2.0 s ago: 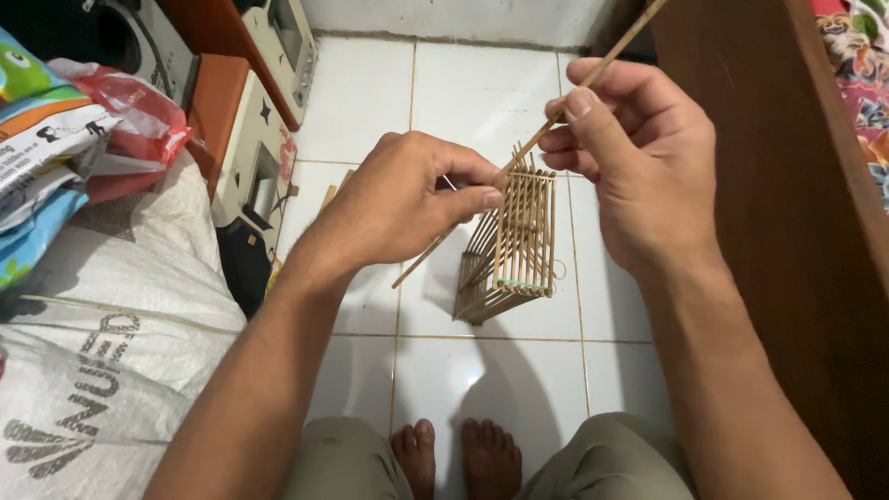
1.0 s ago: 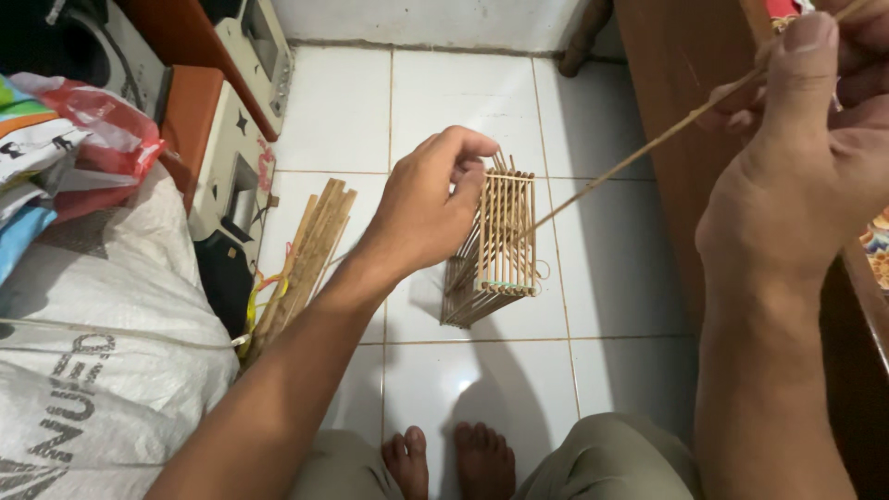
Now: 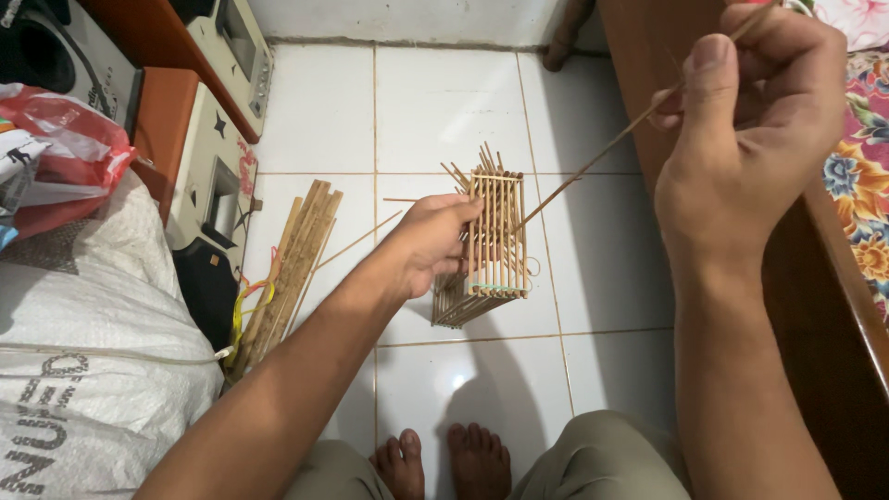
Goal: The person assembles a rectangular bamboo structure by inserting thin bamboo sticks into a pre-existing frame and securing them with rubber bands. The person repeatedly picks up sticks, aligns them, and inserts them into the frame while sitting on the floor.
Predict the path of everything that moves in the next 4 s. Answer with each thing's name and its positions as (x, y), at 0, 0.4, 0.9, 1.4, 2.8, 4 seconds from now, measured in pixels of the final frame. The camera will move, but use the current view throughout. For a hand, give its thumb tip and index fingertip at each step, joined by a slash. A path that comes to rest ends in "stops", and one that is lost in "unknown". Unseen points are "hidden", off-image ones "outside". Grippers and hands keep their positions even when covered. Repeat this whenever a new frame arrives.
long thin bamboo stick: (632, 128) (589, 137) (572, 145) (548, 155) (527, 189) (527, 200)
left hand: (480, 204)/(488, 212) (484, 205)/(488, 216) (477, 205)/(482, 219) (471, 201)/(479, 216) (477, 255)/(478, 244) (481, 264)/(481, 246)
right hand: (711, 55)/(721, 53) (630, 66)/(653, 70) (586, 104)/(598, 99) (543, 147)/(554, 141) (511, 226)/(515, 212) (551, 164)/(550, 134)

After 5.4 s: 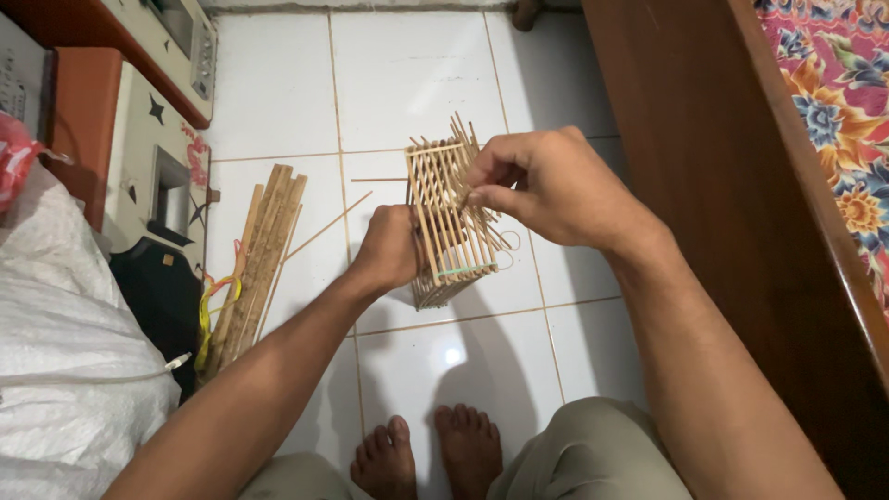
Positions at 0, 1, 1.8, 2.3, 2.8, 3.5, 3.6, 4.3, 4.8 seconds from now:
rectangular bamboo stick frame: (449, 225) (449, 211) (461, 204) (459, 206) (458, 205) (453, 210) (452, 212) (448, 222) (453, 225)
left hand: (439, 231)/(445, 227) (436, 225)/(433, 218) (440, 230)/(438, 211) (436, 237)/(432, 223) (436, 238)/(431, 218) (426, 246)/(425, 233) (425, 247)/(426, 226) (425, 246)/(432, 231) (425, 249)/(429, 237)
right hand: (476, 197)/(475, 182) (431, 282)/(435, 276) (433, 267)/(443, 272) (429, 271)/(433, 267) (426, 276)/(426, 274) (422, 279)/(426, 277) (418, 278)/(424, 276) (406, 285)/(412, 282) (397, 286)/(402, 281)

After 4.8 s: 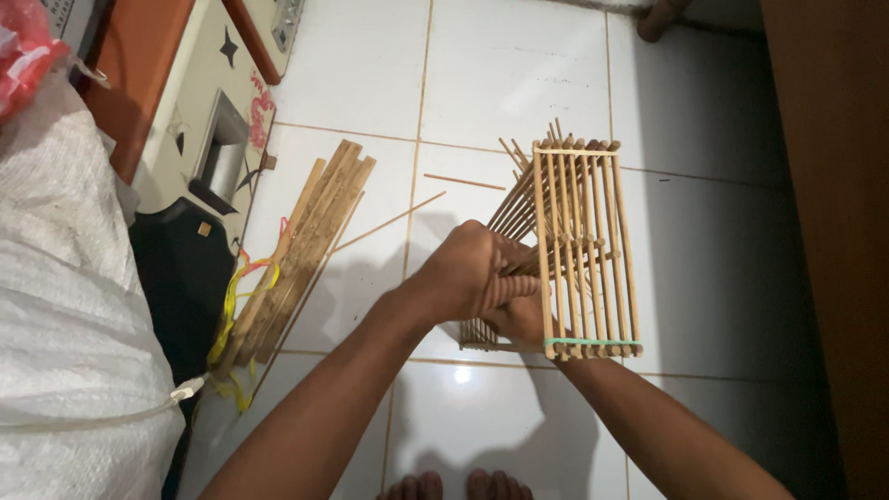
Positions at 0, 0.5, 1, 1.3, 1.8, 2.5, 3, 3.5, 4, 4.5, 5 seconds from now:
rectangular bamboo stick frame: (560, 256) (551, 254) (543, 249) (548, 248) (547, 244) (539, 245) (540, 247) (536, 247) (559, 261) (553, 266) (562, 256)
left hand: (535, 283)/(537, 267) (517, 261)/(532, 262) (519, 284)/(478, 279) (520, 283)/(484, 283) (518, 277)/(480, 281) (498, 251)/(493, 268) (496, 258)/(496, 272) (508, 259)/(498, 270) (540, 262)/(547, 268) (530, 303)/(527, 261) (524, 279)/(516, 269)
right hand: (468, 309)/(473, 304) (472, 309)/(476, 305) (584, 275)/(575, 239) (557, 258)/(551, 232) (566, 251)/(562, 238) (555, 244)/(549, 237) (555, 253)/(550, 236) (554, 260)/(546, 235) (528, 290)/(518, 268) (514, 287)/(514, 261) (494, 290)/(504, 264)

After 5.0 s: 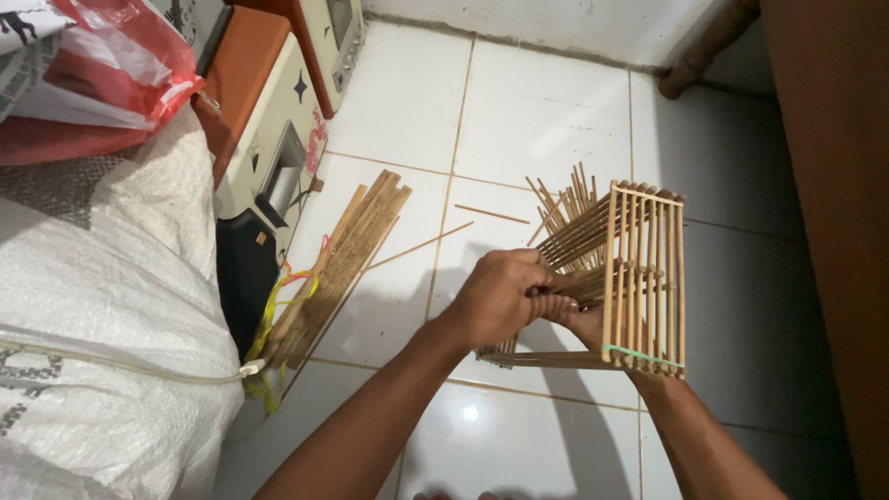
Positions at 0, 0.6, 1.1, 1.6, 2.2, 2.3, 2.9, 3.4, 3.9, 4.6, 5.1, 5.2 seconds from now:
rectangular bamboo stick frame: (604, 282) (602, 279) (597, 276) (589, 275) (579, 267) (580, 267) (581, 268) (581, 266) (586, 267) (587, 264) (591, 280) (597, 280)
long thin bamboo stick: (342, 306) (342, 306) (387, 321) (399, 305) (399, 305) (399, 305) (399, 305) (399, 305) (423, 324) (698, 46) outside outside
bundle of flat bamboo slats: (335, 275) (335, 275) (335, 275) (335, 275) (348, 264) (362, 268) (371, 271) (359, 266) (422, 257) stops
short thin bamboo stick: (420, 246) (420, 246) (420, 246) (420, 246) (420, 246) (420, 246) (420, 246) (420, 246) (466, 298) (512, 302) stops
left hand: (570, 300)/(562, 290) (391, 297)/(381, 289) (395, 314)/(383, 321) (387, 300)/(370, 298) (352, 299)/(324, 276) (362, 298)/(343, 280) (376, 289)/(340, 263) (377, 299)/(362, 296) (418, 318)/(418, 301) (602, 51)/(591, 36) outside outside
right hand: (537, 310)/(546, 286) (533, 310)/(539, 295) (532, 305)/(537, 293) (524, 306)/(531, 295) (522, 298)/(524, 288) (522, 298)/(524, 287) (522, 298)/(521, 286) (523, 297)/(522, 285) (525, 299)/(526, 282) (537, 299)/(536, 279) (585, 291)/(586, 296) (591, 287)/(591, 296)

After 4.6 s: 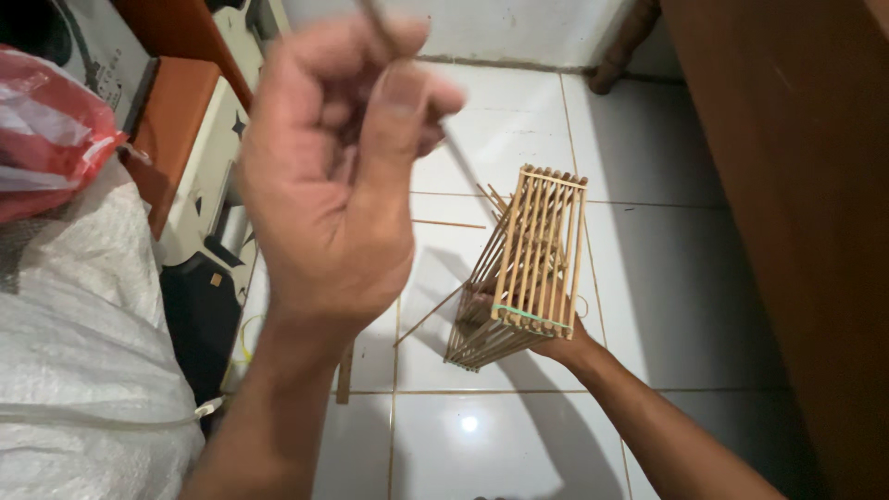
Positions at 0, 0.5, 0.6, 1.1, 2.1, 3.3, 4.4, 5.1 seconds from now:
rectangular bamboo stick frame: (526, 268) (531, 283) (536, 283) (528, 323) (532, 267) (533, 271) (530, 276) (527, 278)
long thin bamboo stick: (424, 100) (689, 118) (685, 118) (746, 118) (690, 140) (683, 167) hidden hidden
left hand: (407, 96)/(411, 81) (681, 114)/(694, 91) (679, 113)/(698, 89) (699, 160)/(714, 118) (491, 223)/(504, 175) (548, 286)/(549, 275) (490, 274)/(516, 290) (489, 279)/(509, 302)
right hand: (484, 309)/(483, 289) (527, 295)/(529, 300) (531, 290)/(533, 299) (527, 291)/(522, 260) (552, 280)/(548, 269) (538, 305)/(536, 292) (484, 327)/(481, 310) (484, 342)/(482, 316)

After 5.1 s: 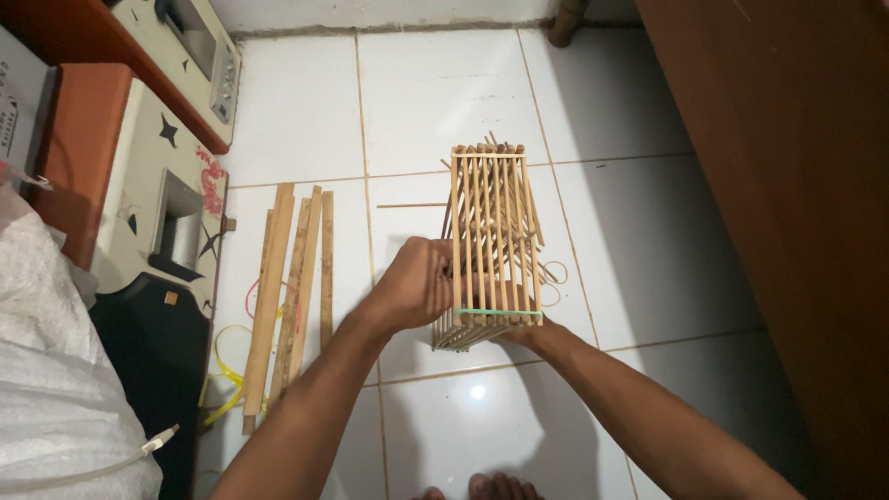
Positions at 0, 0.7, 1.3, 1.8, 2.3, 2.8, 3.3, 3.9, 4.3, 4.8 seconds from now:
left hand: (448, 254)/(471, 275) (448, 269)/(458, 285) (467, 275)/(468, 277) (488, 249)/(507, 249) (497, 248)/(514, 239) (493, 247)/(513, 243) (491, 247)/(498, 259) (480, 240)/(500, 238) (473, 245)/(489, 251) (456, 252)/(470, 253)
right hand: (456, 319)/(452, 292) (451, 308)/(450, 278) (459, 287)/(459, 262) (462, 277)/(462, 250) (459, 269)/(458, 240) (461, 267)/(458, 241) (469, 256)/(466, 237) (527, 203)/(500, 205) (518, 209)/(504, 209) (528, 202)/(504, 210)

